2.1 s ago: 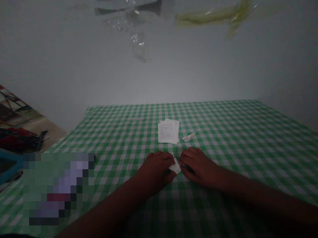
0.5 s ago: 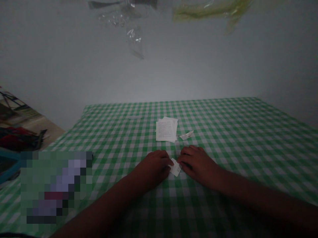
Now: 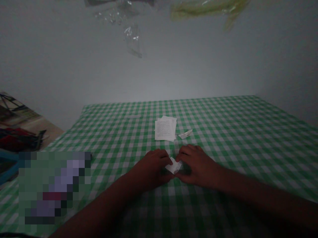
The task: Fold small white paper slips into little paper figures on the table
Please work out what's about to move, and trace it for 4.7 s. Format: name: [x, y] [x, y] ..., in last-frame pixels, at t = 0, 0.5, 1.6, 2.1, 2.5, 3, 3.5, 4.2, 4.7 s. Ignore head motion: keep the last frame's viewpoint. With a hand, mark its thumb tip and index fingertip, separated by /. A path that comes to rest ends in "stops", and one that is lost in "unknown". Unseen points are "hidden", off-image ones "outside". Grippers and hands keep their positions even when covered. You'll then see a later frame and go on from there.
left hand: [171, 177]/[174, 168] [169, 168]/[172, 170] [168, 164]/[166, 166] [168, 162]/[165, 166] [168, 162]/[165, 166] [169, 162]/[165, 166] [168, 161]/[165, 164] [170, 162]/[166, 166] [169, 166]/[175, 165]
right hand: [178, 176]/[177, 163] [179, 168]/[178, 167] [176, 162]/[179, 166] [177, 162]/[181, 166] [177, 161]/[182, 165] [176, 161]/[178, 162] [180, 168]/[175, 163] [184, 164]/[180, 166] [180, 168]/[175, 168]

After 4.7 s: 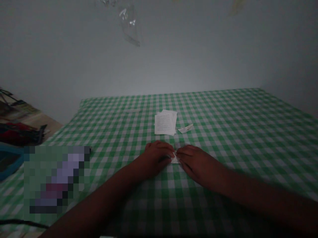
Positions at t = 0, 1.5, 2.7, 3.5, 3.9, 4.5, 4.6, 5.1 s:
left hand: [169, 161]/[174, 160] [161, 172]/[179, 166] [163, 175]/[179, 169] [173, 161]/[175, 161] [170, 158]/[171, 158] [169, 160]/[175, 159] stops
right hand: [179, 162]/[175, 162] [179, 157]/[179, 155] [181, 148]/[182, 148] [181, 165]/[178, 159] [179, 157]/[180, 159] stops

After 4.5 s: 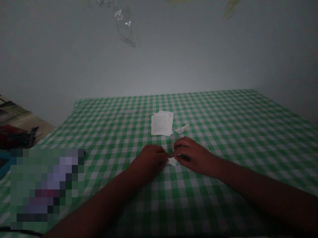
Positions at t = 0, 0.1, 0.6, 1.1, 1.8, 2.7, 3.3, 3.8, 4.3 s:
left hand: [166, 161]/[172, 159] [166, 161]/[172, 160] [167, 161]/[171, 160] [168, 163]/[171, 162] [172, 165]/[172, 162] [172, 166]/[172, 167] [171, 169]/[173, 169] [172, 167]/[176, 168] [171, 169]/[174, 170]
right hand: [177, 157]/[174, 159] [177, 157]/[174, 161] [177, 157]/[175, 159] [180, 163]/[176, 165] [179, 164]/[174, 162] [182, 165]/[175, 167] [179, 167]/[177, 167] stops

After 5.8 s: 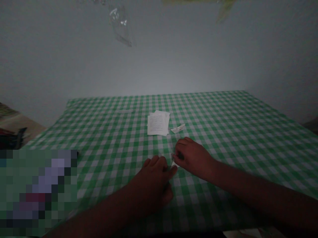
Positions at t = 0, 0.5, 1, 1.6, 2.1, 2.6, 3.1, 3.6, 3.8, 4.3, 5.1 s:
left hand: [166, 189]/[178, 170] [167, 184]/[180, 172] [167, 169]/[170, 167] [168, 166]/[172, 161] [172, 167]/[171, 161] [172, 168]/[172, 161] [171, 168]/[170, 162] [166, 164]/[170, 165] [167, 164]/[169, 165] [167, 178]/[168, 171] [173, 170]/[167, 168]
right hand: [175, 156]/[179, 157] [180, 144]/[179, 146] [177, 168]/[176, 168] [174, 157]/[175, 158] [174, 155]/[174, 157] [173, 156]/[173, 155] [173, 153]/[174, 153] [172, 165]/[173, 155] [172, 170]/[173, 156] [173, 162]/[173, 155] [178, 150]/[177, 151]

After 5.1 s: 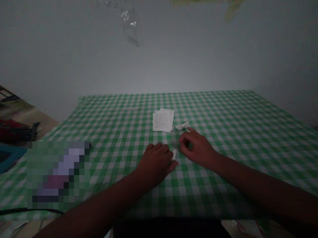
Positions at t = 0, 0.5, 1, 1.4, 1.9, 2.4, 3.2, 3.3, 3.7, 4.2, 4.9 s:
small folded white paper slip: [173, 154] [168, 151] [171, 146] [173, 147] [172, 151] [173, 153] stops
left hand: [176, 163]/[170, 162] [167, 157]/[169, 148] [170, 153]/[173, 146] [172, 154]/[175, 146] [170, 155]/[173, 147] [170, 154]/[173, 148] [165, 156]/[173, 154] [165, 155]/[173, 155] [170, 157]/[172, 157] [168, 155]/[173, 155] [170, 154]/[171, 151]
right hand: [182, 145]/[181, 146] [178, 150]/[176, 140] [176, 151]/[175, 152] [175, 152]/[176, 150] [176, 152]/[174, 150] [177, 152]/[174, 150] [177, 155]/[173, 157] [178, 155]/[173, 158] [178, 158]/[172, 159] [180, 164]/[171, 159] [181, 164]/[172, 160]

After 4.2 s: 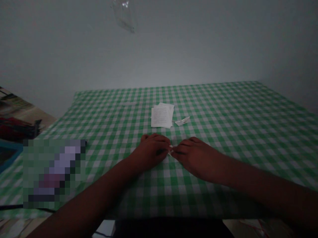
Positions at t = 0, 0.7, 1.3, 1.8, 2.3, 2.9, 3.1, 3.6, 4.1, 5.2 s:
left hand: [167, 153]/[172, 152] [170, 151]/[170, 148] [169, 146]/[167, 146] [169, 153]/[175, 151] [170, 154]/[173, 153] [172, 156]/[173, 154] [174, 155]/[173, 154] [172, 155]/[170, 144] [170, 154]/[172, 150] [171, 150]/[172, 151]
right hand: [180, 161]/[171, 156] [181, 161]/[172, 157] [180, 161]/[172, 159] [188, 157]/[176, 156] [183, 159]/[175, 155] [186, 147]/[181, 148] [182, 152]/[178, 152] [177, 155]/[176, 153] [174, 149]/[175, 150] [174, 150]/[173, 150]

